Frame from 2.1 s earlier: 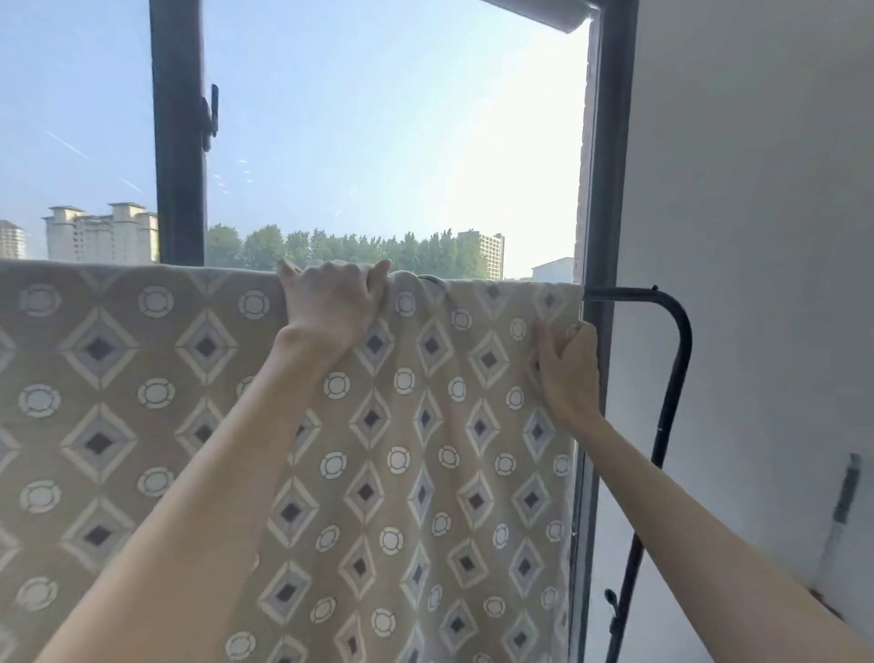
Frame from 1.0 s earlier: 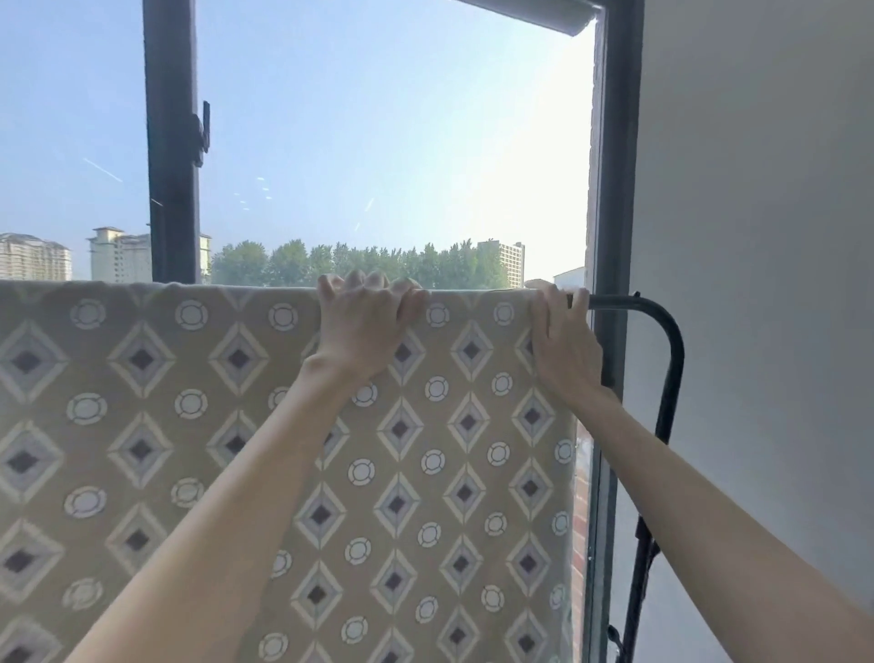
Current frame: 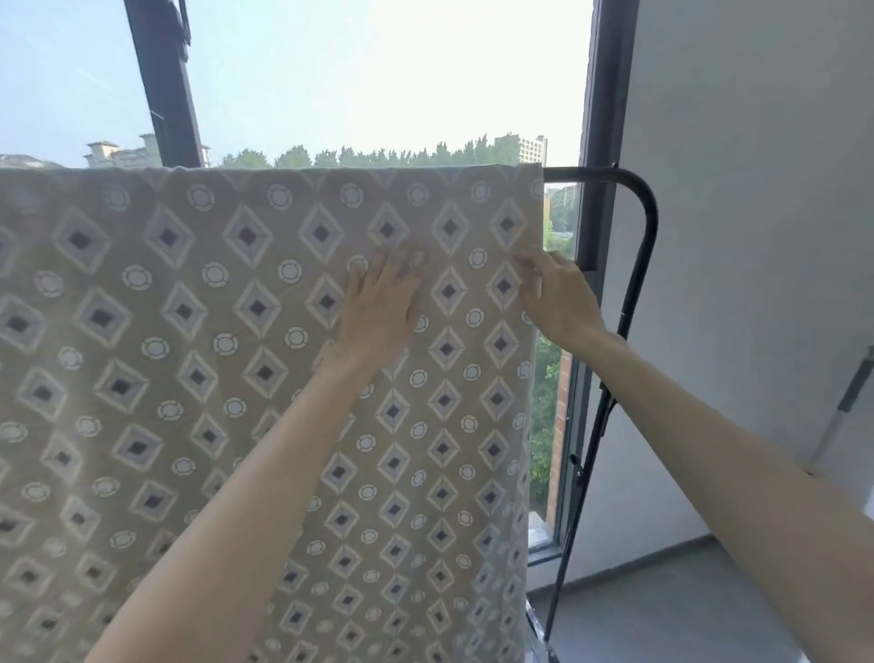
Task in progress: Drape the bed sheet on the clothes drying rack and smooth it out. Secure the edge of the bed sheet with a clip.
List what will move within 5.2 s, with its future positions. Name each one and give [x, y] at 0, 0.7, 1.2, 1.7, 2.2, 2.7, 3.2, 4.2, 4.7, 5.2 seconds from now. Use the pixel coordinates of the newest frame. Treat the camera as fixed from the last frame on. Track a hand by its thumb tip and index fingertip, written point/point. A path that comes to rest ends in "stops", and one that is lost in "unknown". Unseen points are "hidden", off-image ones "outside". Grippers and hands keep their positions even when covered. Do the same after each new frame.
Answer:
beige patterned bed sheet: [273, 431] [350, 436] outside stops
left hand: [414, 296]/[424, 250] [513, 368]/[517, 340] [453, 378]/[450, 350] [42, 502]/[50, 449] outside outside outside outside outside outside
right hand: [527, 276]/[519, 256] [664, 404]/[653, 391] [555, 369]/[545, 355] [226, 441]/[208, 425] outside outside outside outside outside outside

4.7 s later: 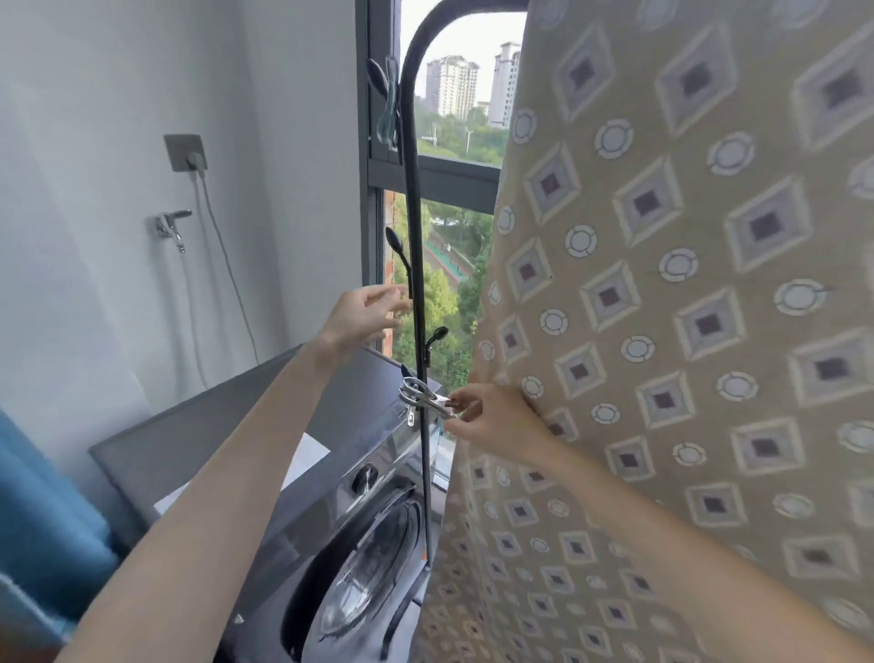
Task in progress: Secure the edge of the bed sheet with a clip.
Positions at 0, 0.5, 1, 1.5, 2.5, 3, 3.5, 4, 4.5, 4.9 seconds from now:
metal clip: [429, 399] [556, 340] outside outside outside outside outside outside stops
left hand: [402, 291]/[407, 290] [524, 364]/[546, 292] [804, 363]/[861, 319] [814, 86]/outside [646, 58]/outside [577, 36]/outside [547, 33]/outside [418, 62]/[405, 6] [388, 112]/[378, 94] [382, 77]/[385, 68]
right hand: [446, 418]/[442, 402] [582, 370]/[583, 319] outside outside outside outside outside [480, 21]/outside [411, 41]/[439, 45] [405, 67]/[422, 56]

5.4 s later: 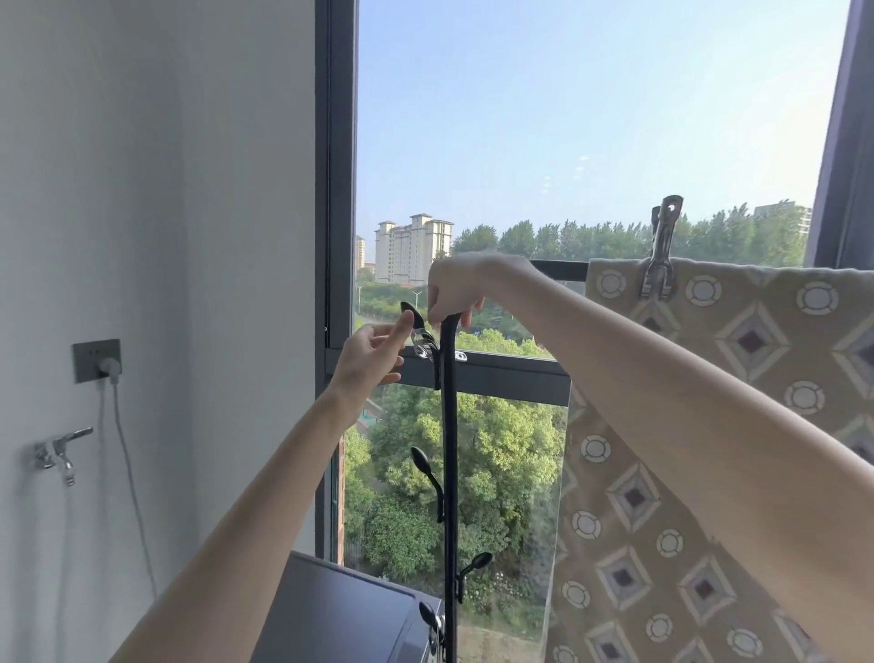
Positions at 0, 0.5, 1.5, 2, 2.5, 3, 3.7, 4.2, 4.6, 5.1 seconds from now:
metal clip: [434, 347] [440, 345] [439, 325] [437, 308] [432, 306] [435, 267] [558, 200] outside hidden hidden
left hand: [412, 316]/[403, 329] [430, 338]/[423, 347] [421, 325]/[420, 331] [422, 323]/[443, 320] [420, 325]/[426, 319] [407, 322]/[403, 304] [501, 312]/[480, 262] outside unknown
right hand: [431, 321]/[440, 321] [455, 275]/[446, 285] [455, 255]/[455, 264] [438, 278]/[477, 292] [436, 289]/[460, 293] [449, 247]/[467, 252] [562, 207]/[569, 151] outside unknown

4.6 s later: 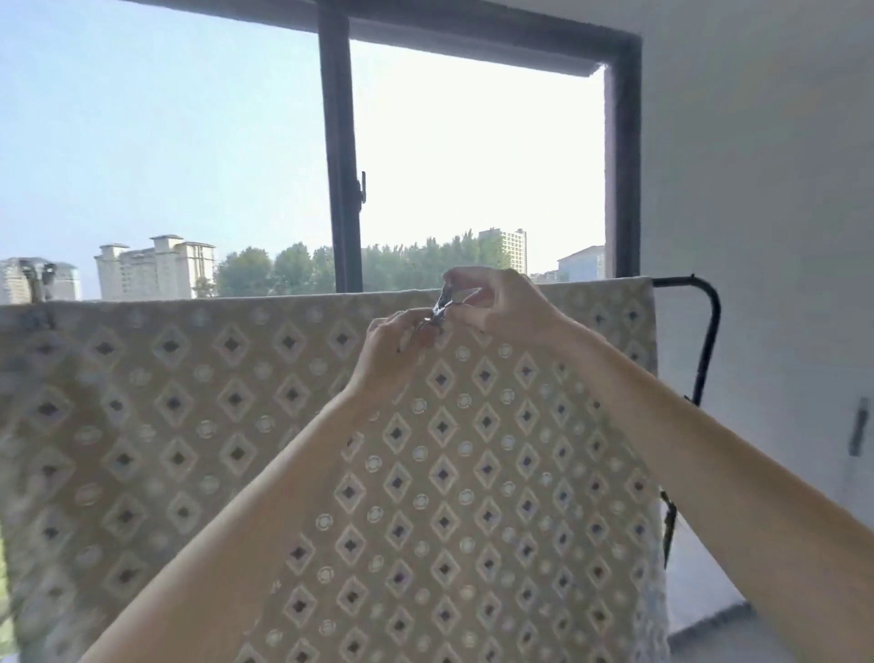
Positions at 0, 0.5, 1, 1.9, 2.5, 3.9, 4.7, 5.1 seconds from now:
metal clip: [442, 303] [645, 291] [667, 274] [628, 278] hidden hidden hidden hidden
left hand: [431, 328]/[442, 312] [632, 302]/[630, 283] [618, 276]/[611, 282] [610, 290]/[609, 279] [581, 292]/[573, 273] outside outside outside
right hand: [443, 311]/[443, 278] [649, 303]/[647, 272] [679, 274]/[676, 256] [634, 268]/[622, 258] [630, 268]/[620, 255] [119, 529]/[92, 522] outside outside

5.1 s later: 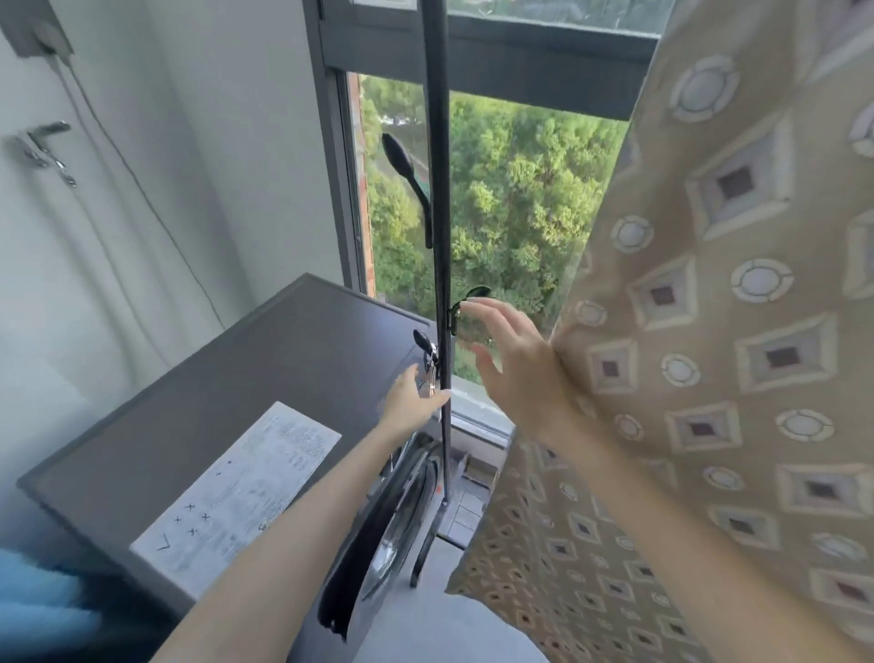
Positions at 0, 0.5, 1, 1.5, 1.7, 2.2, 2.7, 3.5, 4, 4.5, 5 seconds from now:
metal clip: [430, 369] [427, 376] [426, 369] [419, 371] [417, 371] [418, 372] [418, 366] [424, 356] [418, 352] [419, 374] [415, 370]
left hand: [451, 389]/[419, 363] [439, 390]/[427, 385] [430, 384]/[426, 396] [422, 385]/[415, 411] [421, 386]/[409, 409] [421, 386]/[413, 412] [414, 376]/[402, 389] [419, 359]/[410, 375] [413, 359]/[403, 368] [434, 398]/[408, 399] [408, 383]/[393, 370]
right hand: [483, 343]/[465, 305] [482, 334]/[474, 289] [480, 325]/[471, 286] [482, 331]/[469, 289] [483, 332]/[470, 290] [480, 313]/[462, 295] [468, 305]/[456, 294] [465, 299]/[459, 283] [460, 297]/[458, 294] stops

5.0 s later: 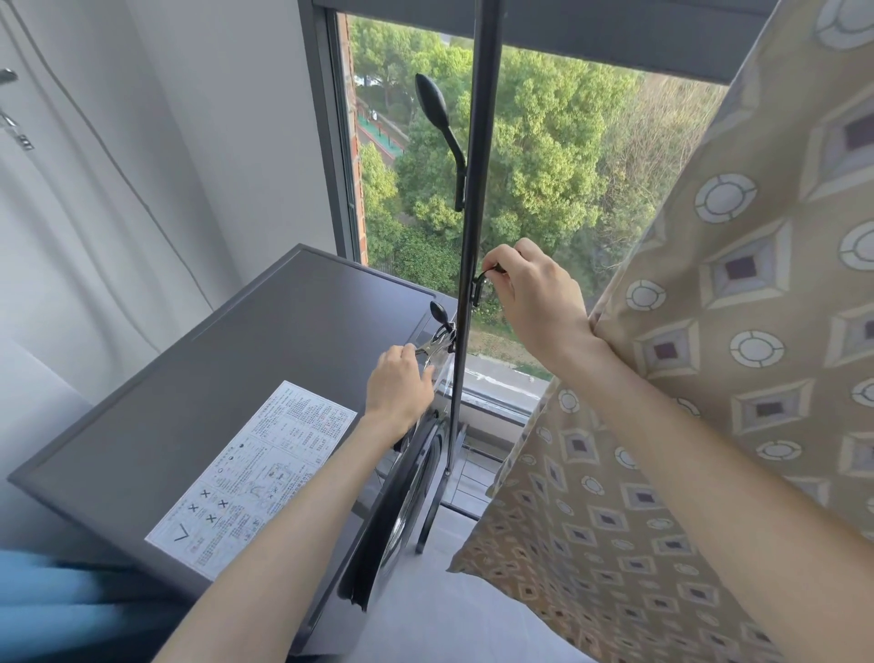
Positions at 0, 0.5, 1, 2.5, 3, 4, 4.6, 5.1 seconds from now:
metal clip: [434, 344] [425, 347] [418, 329] hidden hidden hidden hidden hidden
left hand: [429, 359]/[410, 346] [418, 361]/[408, 381] [413, 350]/[411, 349] unknown

